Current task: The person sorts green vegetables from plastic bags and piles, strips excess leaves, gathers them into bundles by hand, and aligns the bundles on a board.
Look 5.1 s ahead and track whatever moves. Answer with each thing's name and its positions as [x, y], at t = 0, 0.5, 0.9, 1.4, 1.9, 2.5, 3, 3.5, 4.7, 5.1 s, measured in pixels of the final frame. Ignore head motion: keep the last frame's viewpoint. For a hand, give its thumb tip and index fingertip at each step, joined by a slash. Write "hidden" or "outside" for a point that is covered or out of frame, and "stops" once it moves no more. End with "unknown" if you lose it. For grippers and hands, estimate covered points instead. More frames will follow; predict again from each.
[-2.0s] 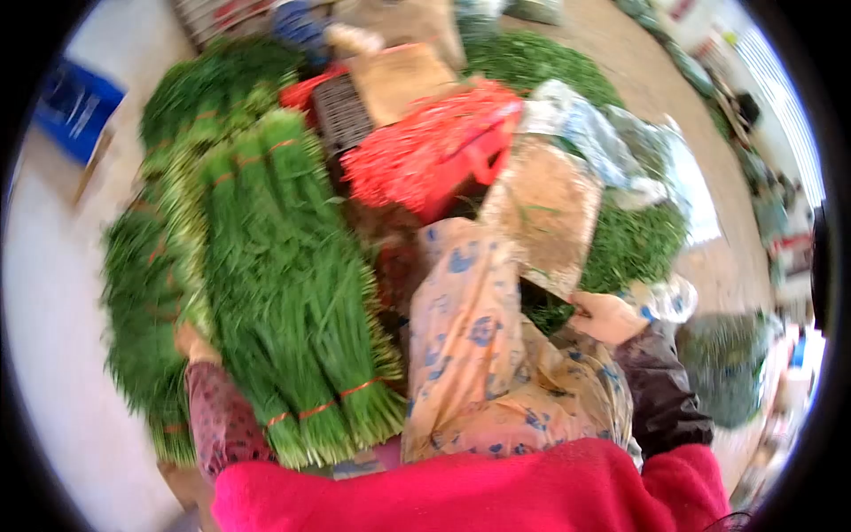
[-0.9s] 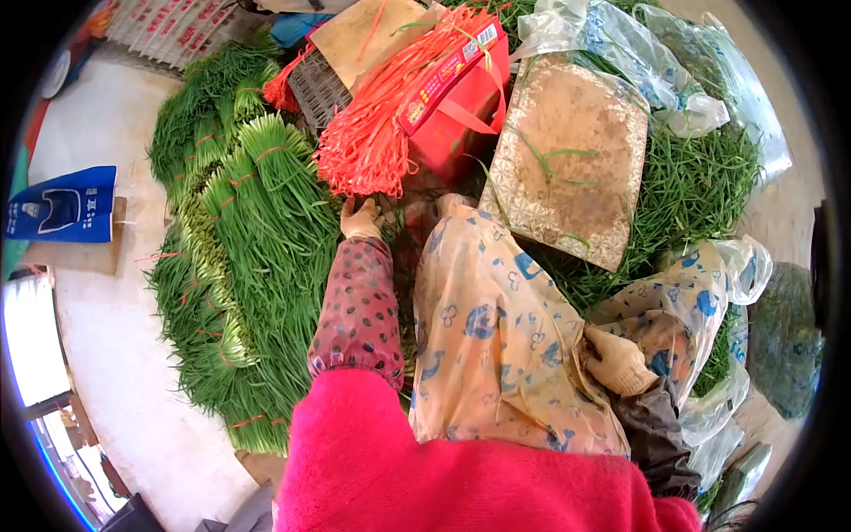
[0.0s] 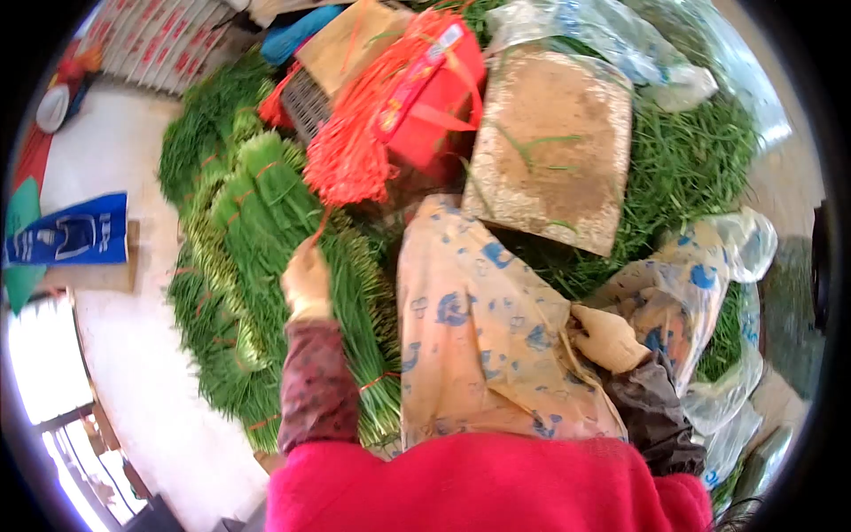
red plastic tie string: [323, 223] [248, 212] [507, 113] [525, 105] [493, 112] stops
bunch of green chives: hidden hidden hidden hidden hidden hidden [720, 290] [735, 278] [739, 289] [742, 299]
open clear plastic bag of chives: [725, 332] [725, 332] [725, 332] [725, 332] [725, 332] [717, 297] [720, 298] [726, 305] [716, 301] [709, 307]
left hand: [311, 248]/[309, 240] [207, 210]/[229, 165] [575, 80]/[574, 80] [598, 101]/[611, 82] [728, 334]/[735, 319] [717, 242]/[699, 211] [722, 236]/[707, 209] [730, 237]/[722, 232] [709, 264]/[708, 253] [686, 292]/[722, 262]
right hand: [573, 330]/[575, 314] [576, 333]/[577, 327] [591, 333]/[590, 325] [697, 320]/[707, 294] [701, 294]/[715, 279] [716, 264]/[723, 243] [691, 258]/[690, 239] [739, 287]/[746, 277] [755, 292]/[760, 292] [747, 291]/[754, 287]

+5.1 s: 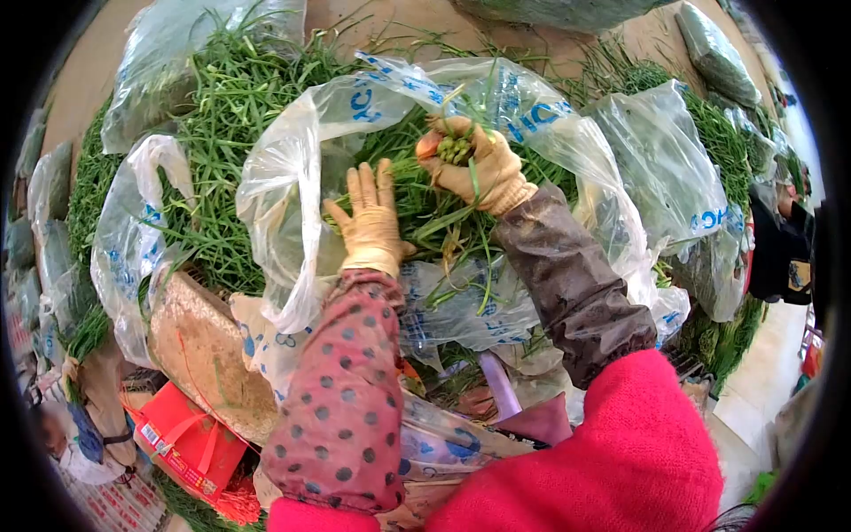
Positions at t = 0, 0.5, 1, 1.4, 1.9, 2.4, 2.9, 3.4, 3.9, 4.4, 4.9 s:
bunch of green chives: [432, 180] [560, 172] hidden hidden [259, 503] [240, 499] [151, 483] [175, 411] [160, 448] [189, 475] outside
left hand: [407, 249]/[384, 167] [416, 261]/[386, 206] [471, 295]/[447, 227] outside/[187, 506] [259, 518]/[284, 470] [255, 514]/[246, 482] [233, 507]/[191, 478] [192, 412]/[184, 390] [211, 438]/[173, 432] [344, 466]/[322, 467] outside
right hand: [420, 167]/[426, 133] [660, 77]/[667, 45] unknown

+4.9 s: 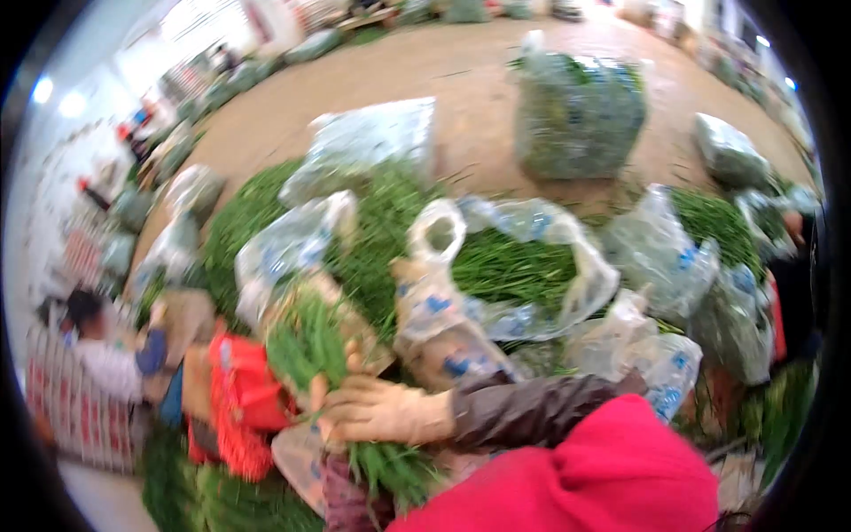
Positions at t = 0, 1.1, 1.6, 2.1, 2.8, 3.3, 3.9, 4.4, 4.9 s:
bunch of green chives: [339, 392] [340, 426] [354, 465] [345, 460] [363, 456] [360, 463] [359, 465] [353, 467] [333, 458]
left hand: [344, 382]/[361, 360] [374, 480]/[369, 456] [371, 528]/[369, 507] [368, 524]/[365, 506] [362, 518]/[340, 481] [336, 514]/[335, 467] [329, 518]/[337, 475] [309, 506]/[312, 470] [344, 516]/[337, 496]
right hand: [369, 435]/[338, 433] [334, 339]/[331, 320] [383, 258]/[378, 260] [356, 369]/[343, 354] [371, 367]/[367, 364] [368, 417]/[349, 391] [382, 316]/[382, 323] [316, 435]/[330, 440] [378, 390]/[373, 393]

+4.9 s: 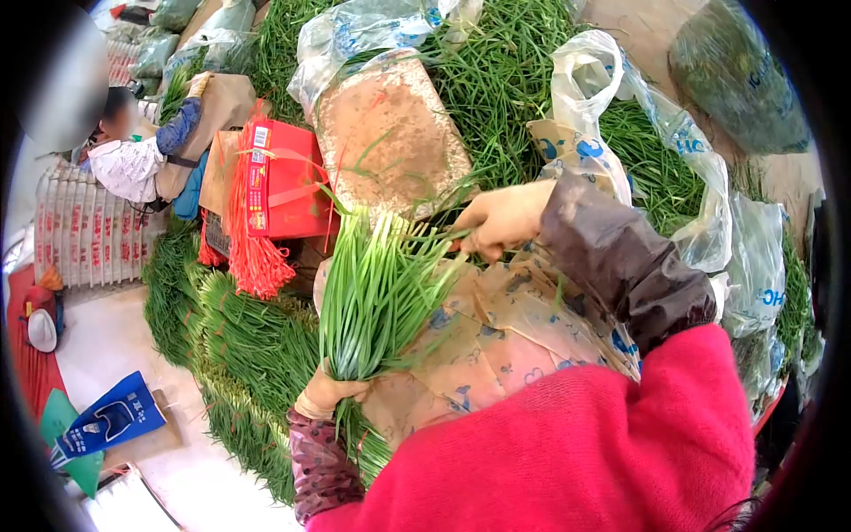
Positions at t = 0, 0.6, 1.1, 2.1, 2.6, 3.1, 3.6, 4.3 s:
bunch of green chives: [372, 306] [376, 298] [385, 307] [396, 319] [391, 322] [389, 310] [387, 314] [360, 310]
left hand: [366, 388]/[364, 357] [380, 386]/[385, 352] [387, 392]/[397, 360] [390, 406]/[395, 380] [388, 412]/[394, 381] [385, 401]/[388, 378] [382, 404]/[387, 383] [367, 397]/[384, 362]
right hand: [478, 248]/[464, 245] [427, 263]/[406, 212] [466, 171]/[467, 167] [475, 199]/[465, 147] [416, 172]/[410, 150] [435, 231]/[400, 206] [436, 255]/[434, 238] [439, 194]/[418, 181]

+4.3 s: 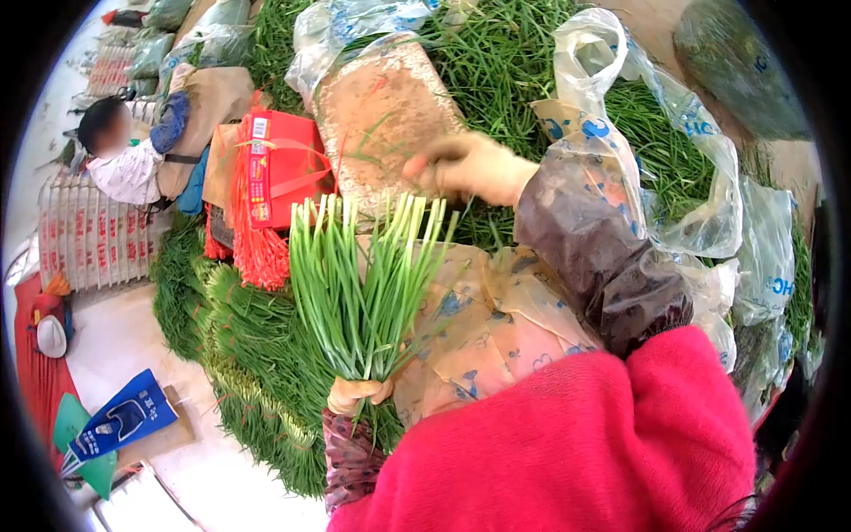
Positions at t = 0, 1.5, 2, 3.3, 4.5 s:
bunch of green chives: [366, 299] [468, 297] [455, 298] [454, 300] [428, 310]
left hand: [374, 387]/[392, 351] [450, 357]/[454, 281] [459, 349]/[444, 291] [441, 331]/[441, 304] [402, 342]/[423, 313]
right hand: [441, 178]/[420, 165] [447, 136]/[423, 164] [507, 212]/[499, 196] [486, 140]/[484, 134] [466, 141]/[469, 106]

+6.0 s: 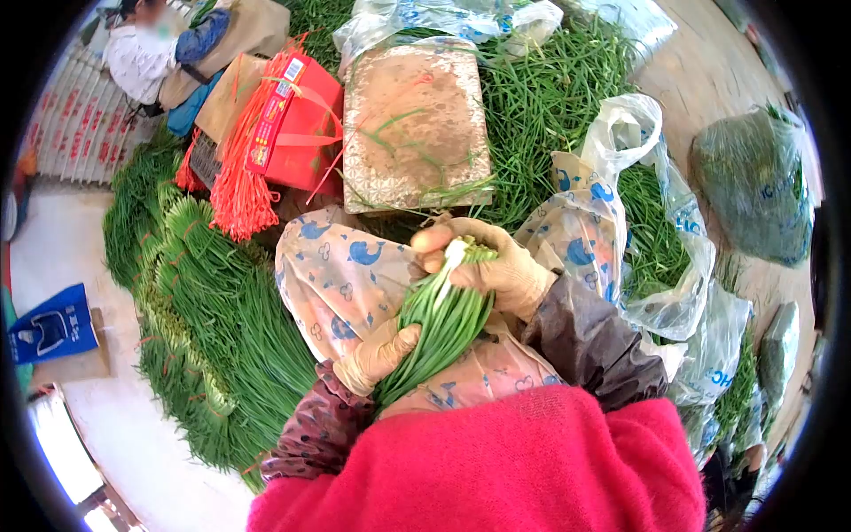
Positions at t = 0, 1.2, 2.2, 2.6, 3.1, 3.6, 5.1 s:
bunch of green chives: [436, 319] [399, 145] [250, 196] [262, 261] [479, 164] [447, 206] [426, 133]
left hand: [411, 327]/[436, 311] [289, 21]/outside [227, 167]/[197, 122] [240, 248]/[241, 201] [369, 158]/[369, 134] [365, 134]/[357, 124] [398, 178]/[385, 166]
right hand: [458, 273]/[425, 225] outside [338, 217]/[344, 67] [314, 310]/[303, 203] [466, 169]/[483, 149] [466, 225]/[470, 200] [523, 75]/[519, 41]

